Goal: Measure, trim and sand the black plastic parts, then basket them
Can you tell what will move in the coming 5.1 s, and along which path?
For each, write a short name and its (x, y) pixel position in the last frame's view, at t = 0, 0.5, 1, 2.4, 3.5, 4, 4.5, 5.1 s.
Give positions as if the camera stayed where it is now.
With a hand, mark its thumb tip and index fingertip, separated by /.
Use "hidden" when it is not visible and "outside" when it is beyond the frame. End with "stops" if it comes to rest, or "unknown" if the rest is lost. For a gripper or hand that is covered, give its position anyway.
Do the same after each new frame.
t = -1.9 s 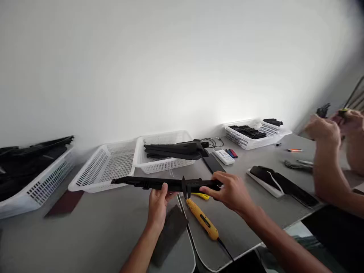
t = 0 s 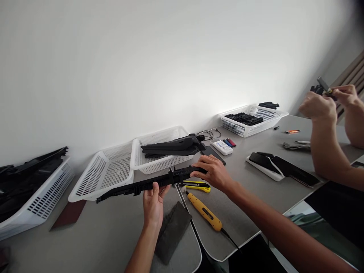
long black plastic part: (154, 184) (154, 183) (153, 184) (158, 184) (165, 188) stops
black caliper: (192, 173) (192, 172) (192, 173) (198, 160) (167, 189) (167, 190) (168, 186) (213, 182)
left hand: (155, 181)/(156, 181) (155, 182)/(157, 181) (155, 182)/(156, 182) (161, 183)/(160, 179) (169, 189)/(169, 188) (169, 189)/(168, 190) (168, 188)/(168, 187) (157, 183)/(158, 187)
right hand: (190, 175)/(192, 168) (190, 174)/(192, 168) (191, 175)/(191, 166) (195, 165)/(195, 160) (162, 189)/(170, 185) (162, 192)/(168, 185) (162, 184)/(170, 181) (212, 183)/(209, 181)

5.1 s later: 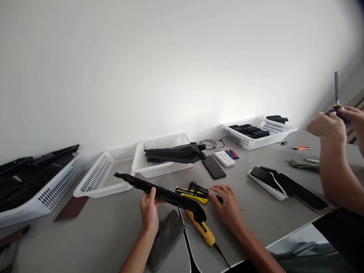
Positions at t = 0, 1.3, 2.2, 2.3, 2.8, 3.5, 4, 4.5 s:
long black plastic part: (162, 194) (167, 153) (171, 157) stops
black smartphone: (213, 167) (213, 167) (217, 169) (220, 171) (198, 185) (176, 189) stops
left hand: (155, 188)/(156, 192) (163, 190)/(172, 192) (163, 188)/(165, 191) (163, 188)/(165, 191) (165, 190)/(171, 186) (172, 196)/(172, 186) stops
right hand: (210, 195)/(208, 192) (191, 153)/(179, 149) (215, 172)/(222, 166) (220, 173)/(224, 169) (200, 190)/(195, 181) (181, 195)/(174, 188) (183, 202)/(178, 188) (182, 201)/(174, 189)

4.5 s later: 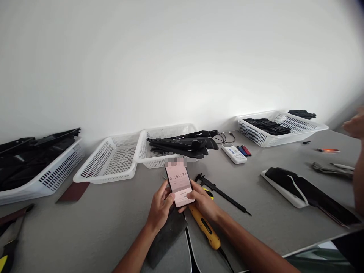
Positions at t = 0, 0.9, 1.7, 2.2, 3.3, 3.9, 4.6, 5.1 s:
black smartphone: (180, 184) (172, 191) (179, 187) (180, 185) (182, 183) stops
left hand: (175, 190)/(176, 178) (161, 181)/(170, 188) (171, 189)/(177, 181) (174, 192)/(178, 182) (175, 192)/(177, 177) stops
right hand: (186, 197)/(177, 183) (181, 204)/(172, 191) (186, 188)/(177, 188) (189, 185)/(178, 188) (190, 185)/(180, 184) (190, 184)/(180, 183) (191, 184)/(181, 180) (192, 184)/(181, 179)

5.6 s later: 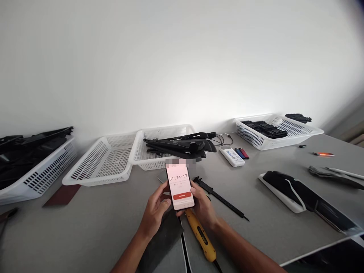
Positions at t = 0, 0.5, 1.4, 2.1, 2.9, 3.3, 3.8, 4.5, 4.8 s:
black smartphone: (180, 186) (181, 186) (201, 189) (183, 187) (185, 187) (185, 188) (186, 188) stops
left hand: (169, 196)/(170, 180) (170, 197)/(170, 181) (170, 198)/(172, 178) (172, 200)/(166, 176) (172, 199)/(167, 177) (171, 199)/(167, 177) (172, 201)/(170, 180) stops
right hand: (189, 188)/(177, 181) (189, 189)/(177, 183) (208, 194)/(197, 181) (188, 202)/(179, 181) (193, 207)/(181, 181) (192, 204)/(182, 182) (188, 196)/(192, 175) (182, 201)/(191, 174) (184, 200)/(191, 179)

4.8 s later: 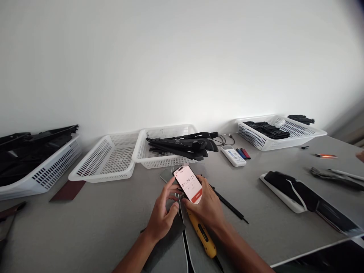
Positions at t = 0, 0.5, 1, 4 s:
black smartphone: (189, 184) (196, 181) (223, 177) (227, 177)
left hand: (176, 201)/(175, 178) (174, 196)/(169, 175) (173, 194)/(173, 177) outside/(81, 251)
right hand: (186, 198)/(193, 177) (191, 193)/(200, 175) (220, 185)/(228, 172) outside

